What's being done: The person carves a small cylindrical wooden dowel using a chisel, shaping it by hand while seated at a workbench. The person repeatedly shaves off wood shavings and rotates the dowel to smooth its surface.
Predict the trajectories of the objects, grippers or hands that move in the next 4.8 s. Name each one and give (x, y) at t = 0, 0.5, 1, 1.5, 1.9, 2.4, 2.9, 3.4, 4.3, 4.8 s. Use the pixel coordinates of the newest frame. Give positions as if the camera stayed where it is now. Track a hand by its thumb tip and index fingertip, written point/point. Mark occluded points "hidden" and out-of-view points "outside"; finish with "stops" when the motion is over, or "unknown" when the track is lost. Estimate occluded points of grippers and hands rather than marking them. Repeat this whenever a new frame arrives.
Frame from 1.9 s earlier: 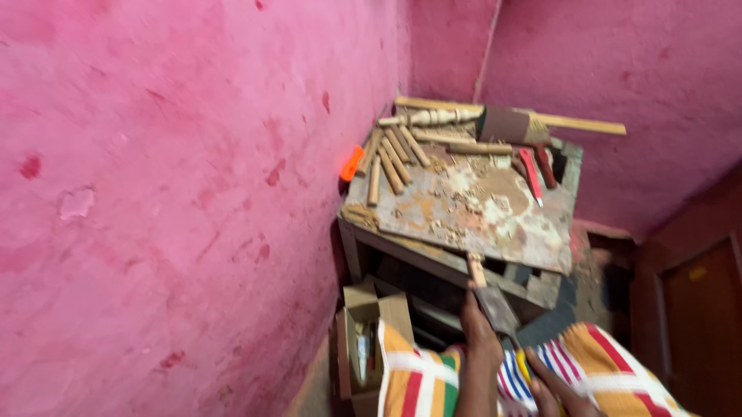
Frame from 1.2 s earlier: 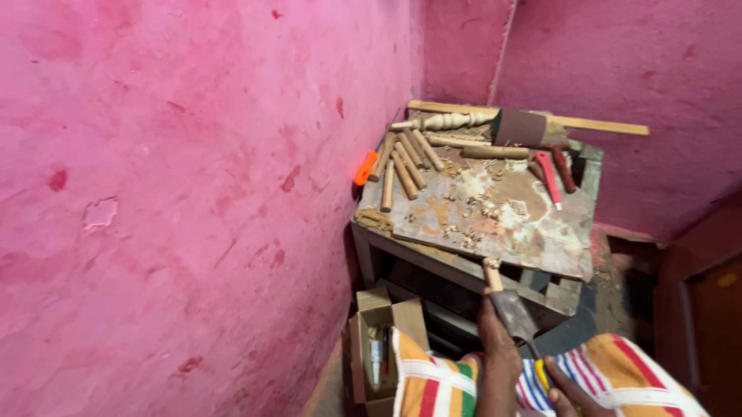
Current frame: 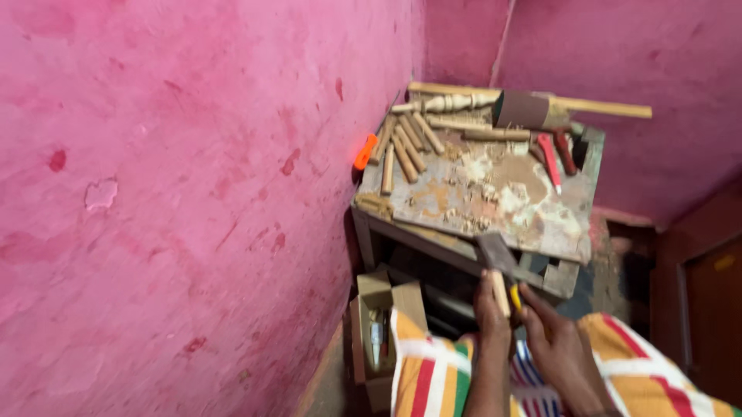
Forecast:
small light wooden dowel: (499, 287) (500, 297) (493, 283) (495, 282) (495, 283) (493, 285) (487, 254) (503, 303) (490, 281) (490, 254)
wide chisel with yellow and black handle: (507, 271) (514, 291) (522, 344) (526, 342) (526, 342) (524, 342) (515, 305) (513, 299) (519, 336) (513, 300)
left hand: (483, 281)/(503, 283) (481, 277)/(495, 271) (479, 278)/(497, 284) (481, 276)/(501, 284) (482, 274)/(501, 283) (481, 275)/(499, 289) (478, 276)/(499, 281) (480, 282)/(500, 281) (480, 276)/(502, 281) (481, 282)/(498, 287)
right hand: (530, 331)/(530, 306) (534, 335)/(536, 314) (550, 402)/(550, 379) (553, 398)/(553, 381) (558, 397)/(560, 377) (542, 386)/(541, 360) (542, 377)/(544, 352) (536, 357)/(536, 333) (543, 359)/(541, 334) (536, 361)/(536, 335)

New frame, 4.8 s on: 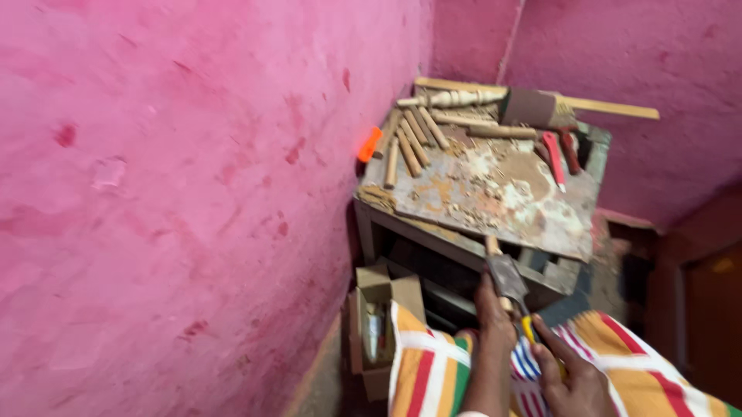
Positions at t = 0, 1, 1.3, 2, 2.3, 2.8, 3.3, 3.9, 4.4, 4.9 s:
small light wooden dowel: (494, 249) (493, 300) (498, 298) (494, 303) (495, 290) (502, 290) (502, 292) (487, 278) (482, 271) (498, 271)
wide chisel with yellow and black handle: (516, 295) (510, 298) (515, 291) (510, 295) (506, 275) (514, 280) (522, 302) (521, 266) (553, 265) (527, 319)
left hand: (484, 277)/(501, 282) (484, 273)/(502, 278) (488, 279)/(507, 282) (484, 272)/(502, 273) (483, 274)/(503, 279) (481, 270)/(500, 272) (485, 267)/(504, 272) (473, 267)/(495, 284) (472, 264)/(494, 278) (487, 271)/(501, 274)
right hand: (537, 357)/(538, 331) (537, 337)/(536, 306) (546, 356)/(546, 328) (529, 335)/(529, 304) (533, 335)/(532, 307) (532, 333)/(533, 305) (538, 331)/(539, 301) (543, 312)/(546, 294) (571, 315)/(566, 320) (555, 376)/(552, 371)

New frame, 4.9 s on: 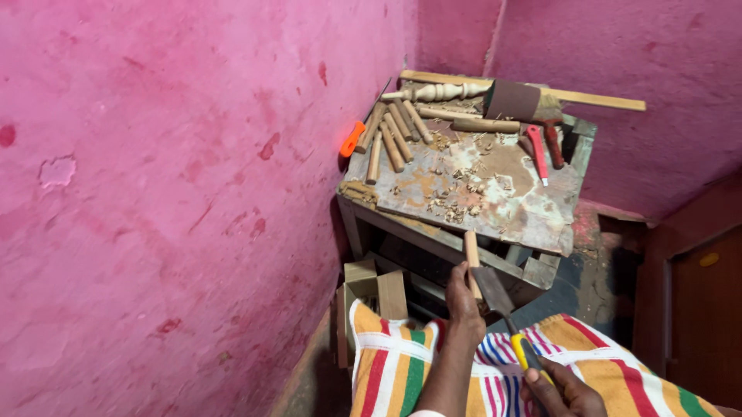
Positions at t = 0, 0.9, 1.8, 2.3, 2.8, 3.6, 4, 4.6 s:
small light wooden dowel: (473, 263) (473, 266) (476, 252) (474, 271) (481, 277) (477, 279) (482, 277) (484, 264)
wide chisel with yellow and black handle: (504, 310) (502, 324) (509, 312) (508, 333) (496, 269) (496, 278) (507, 304) (506, 324)
left hand: (462, 263)/(476, 265) (463, 268)/(475, 267) (463, 260)/(470, 255) (461, 263)/(470, 256) (467, 269)/(479, 266) (462, 267)/(486, 281) (469, 269)/(487, 270) (469, 264)/(486, 270)
right hand: (531, 369)/(530, 363) (536, 374)/(534, 350) (534, 355)/(538, 332) (523, 349)/(524, 325) (523, 335)/(524, 309) (513, 327)/(519, 303) (532, 361)/(536, 335) (526, 378)/(527, 353)

